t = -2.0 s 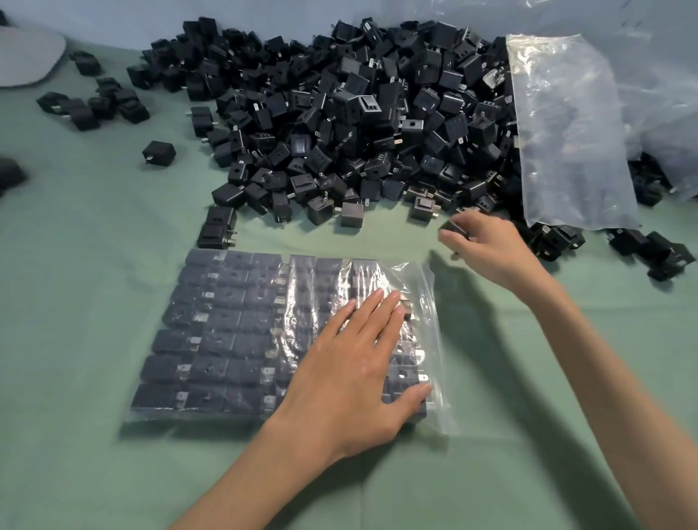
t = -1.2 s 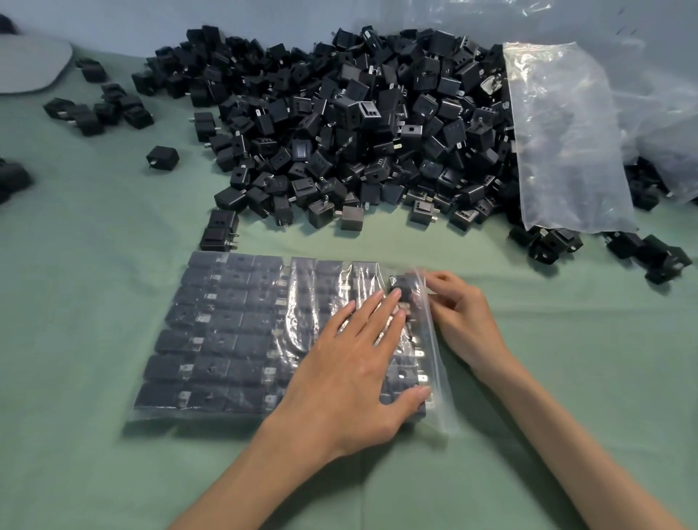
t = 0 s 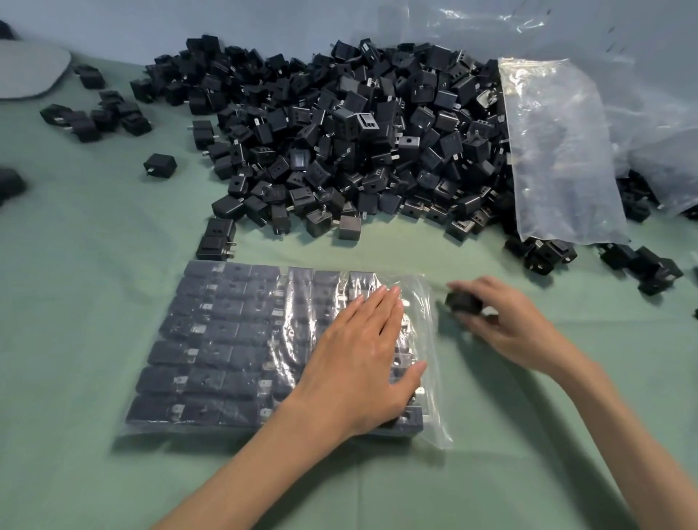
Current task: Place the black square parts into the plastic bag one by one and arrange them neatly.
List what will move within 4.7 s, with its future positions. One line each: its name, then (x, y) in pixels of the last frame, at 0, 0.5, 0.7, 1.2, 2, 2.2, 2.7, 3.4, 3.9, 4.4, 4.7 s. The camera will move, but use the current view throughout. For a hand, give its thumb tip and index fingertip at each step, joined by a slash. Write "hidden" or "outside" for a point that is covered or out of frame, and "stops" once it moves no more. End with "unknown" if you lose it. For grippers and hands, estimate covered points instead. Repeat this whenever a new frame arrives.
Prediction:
black square plug part: (464, 303) (427, 293) (424, 292) (422, 292) (421, 291) (409, 288) (418, 285) (401, 283) (389, 281) stops
left hand: (428, 357)/(405, 281) (427, 358)/(408, 284) (427, 356)/(407, 286) (422, 352)/(405, 289) (424, 352)/(401, 278) (418, 344)/(397, 278) (433, 320)/(409, 260) (427, 275)/(418, 283) (385, 313)/(373, 268) (400, 302)/(403, 262) (406, 310)/(414, 276)
right hand: (460, 311)/(448, 286) (429, 300)/(417, 274) (430, 300)/(422, 278) (423, 301)/(425, 282) (425, 300)/(430, 280) (419, 295)/(418, 276) (423, 296)/(416, 266) (412, 295)/(401, 278) (398, 283)/(401, 282) (412, 281)/(408, 278) (439, 268)/(433, 273)

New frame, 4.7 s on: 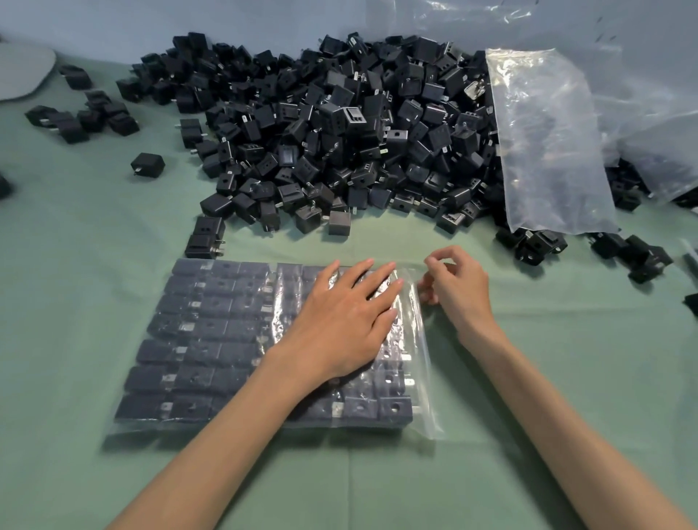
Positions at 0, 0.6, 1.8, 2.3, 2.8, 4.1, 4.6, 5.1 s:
black square plug part: (449, 222) (447, 221) (416, 318) (401, 318) (386, 318) (368, 323) (312, 335) (325, 340)
left hand: (395, 303)/(404, 270) (400, 311)/(398, 282) (401, 301)/(396, 317) (403, 299)/(401, 315) (358, 319)/(350, 313) (405, 367)/(399, 378) (401, 341)/(398, 355) (414, 358)/(405, 372)
right hand: (430, 261)/(423, 266) (425, 229)/(453, 219) (398, 334)/(402, 302) (397, 328)/(395, 339) (379, 345)/(366, 303) (380, 330)/(359, 306) (368, 313)/(346, 285) (388, 353)/(363, 349)

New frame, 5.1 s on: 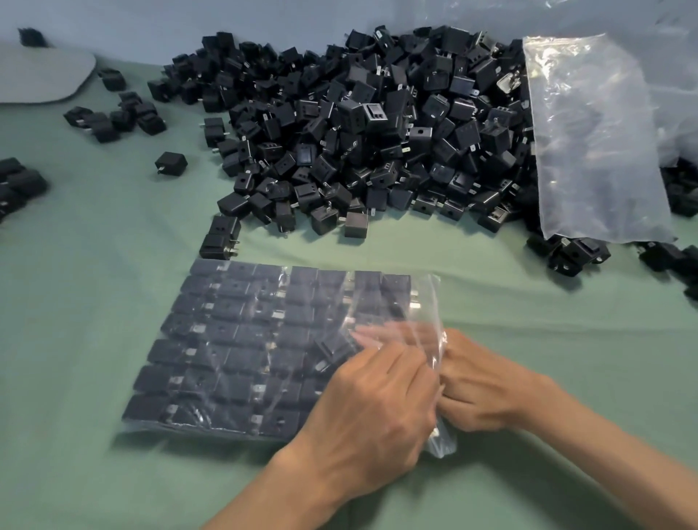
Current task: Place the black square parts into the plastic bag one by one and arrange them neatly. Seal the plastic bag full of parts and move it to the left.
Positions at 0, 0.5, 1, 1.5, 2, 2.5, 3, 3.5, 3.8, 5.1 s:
clear zip bag full of black parts: (290, 351) (290, 353) (287, 354) (287, 353) (289, 358) (289, 357) (284, 356) (228, 363) (228, 362) (109, 321)
black square plug part: (333, 350) (286, 335) (286, 335) hidden hidden hidden hidden hidden hidden hidden
left hand: (425, 377)/(415, 391) (431, 384)/(415, 387) (446, 295)/(425, 266) (447, 284)/(420, 294) (451, 273)/(415, 284) (437, 282)/(415, 284) (443, 275)/(408, 287) (395, 266)/(370, 275) (388, 267)/(377, 261) (192, 472)/(188, 435)
right hand: (398, 370)/(372, 363) (415, 385)/(388, 333) (444, 445)/(455, 477) (434, 427)/(437, 460) (430, 300)/(438, 348) (433, 288)/(431, 316) (433, 294)/(429, 327) (391, 293)/(378, 318) (393, 296)/(388, 330) (583, 199)/(573, 207)

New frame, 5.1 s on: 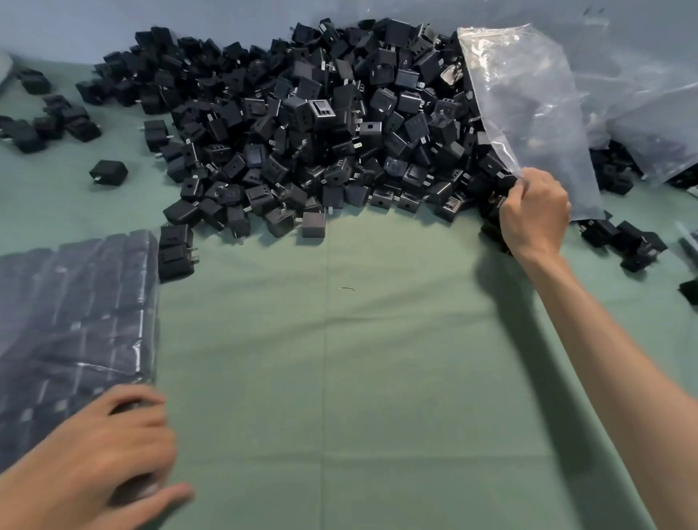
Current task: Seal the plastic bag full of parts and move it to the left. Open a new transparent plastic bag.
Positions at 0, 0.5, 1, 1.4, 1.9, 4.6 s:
clear zip bag full of black parts: (49, 350) (34, 356) outside stops
new transparent zip bag: (529, 122) (623, 98) (408, 375) (300, 399) (234, 403) (340, 391)
dark gray square plug part: (313, 224) (313, 224) (313, 224) (313, 224) (313, 224) (266, 417)
right hand: (527, 185)/(519, 193) (696, 145)/(677, 137) (470, 405)/(478, 395) (455, 272)/(440, 283) (387, 395)/(379, 368) (202, 433)/(165, 393)

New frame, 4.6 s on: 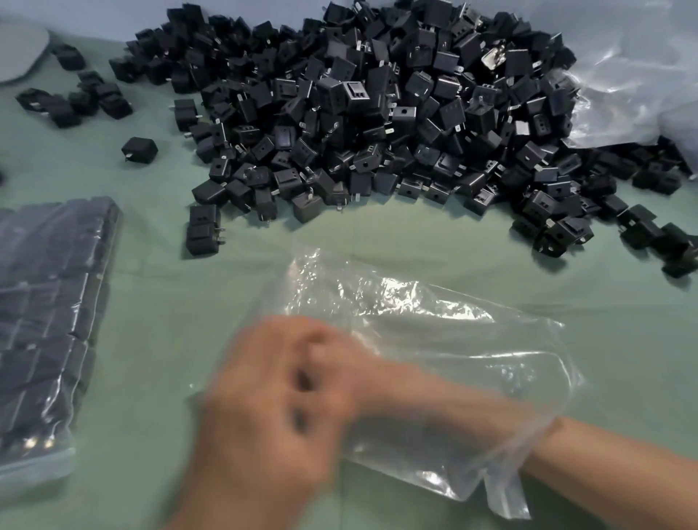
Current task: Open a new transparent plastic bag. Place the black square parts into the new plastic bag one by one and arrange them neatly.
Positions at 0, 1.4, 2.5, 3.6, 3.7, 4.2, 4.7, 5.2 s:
new transparent zip bag: (393, 377) (387, 383) (345, 346) (356, 352) (357, 351) (355, 367) (356, 367) (350, 343)
dark gray square plug part: (302, 399) (209, 395) (199, 404) (197, 409) (198, 408) (202, 406) (211, 404) (218, 403)
black square plug part: (551, 243) (551, 243) (425, 352) (251, 359) (231, 347) (208, 363) (191, 371) (215, 369)
left hand: (355, 377)/(341, 334) (223, 351)/(215, 349) (191, 362)/(192, 348) (190, 367)/(198, 345) (190, 365)/(197, 348) (197, 363)/(201, 339) (198, 357)/(207, 361) (214, 338)/(208, 355)
right hand: (235, 409)/(200, 368) (273, 407)/(244, 365) (412, 382)/(389, 310) (259, 361)/(240, 342) (244, 336)/(218, 323) (231, 354)/(225, 344) (246, 374)/(223, 373) (523, 263)/(502, 260)

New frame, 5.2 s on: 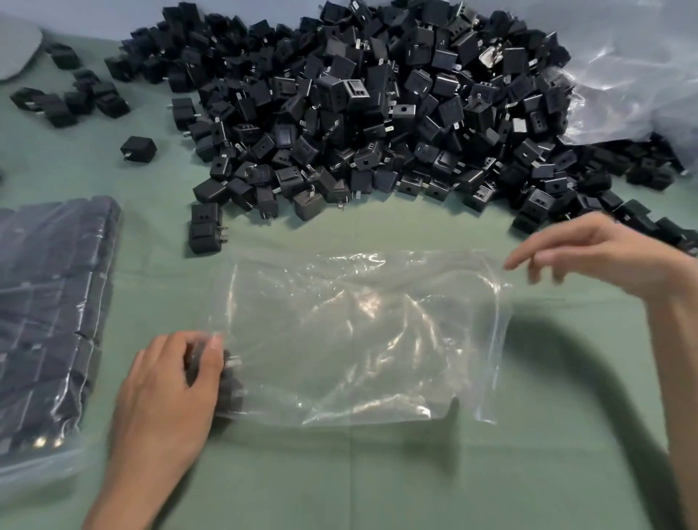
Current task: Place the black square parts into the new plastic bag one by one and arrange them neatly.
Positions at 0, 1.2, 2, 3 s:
new transparent zip bag: (354, 339) (359, 333) (349, 329) (340, 332)
black square plug part: (538, 204) (355, 340) (216, 341) hidden
left hand: (219, 335)/(213, 353) (207, 342)/(222, 329) (191, 335)/(184, 295) (236, 350)/(229, 301)
right hand: (524, 257)/(503, 255) (352, 348)/(326, 316) (238, 330)/(235, 330) (501, 238)/(532, 227)

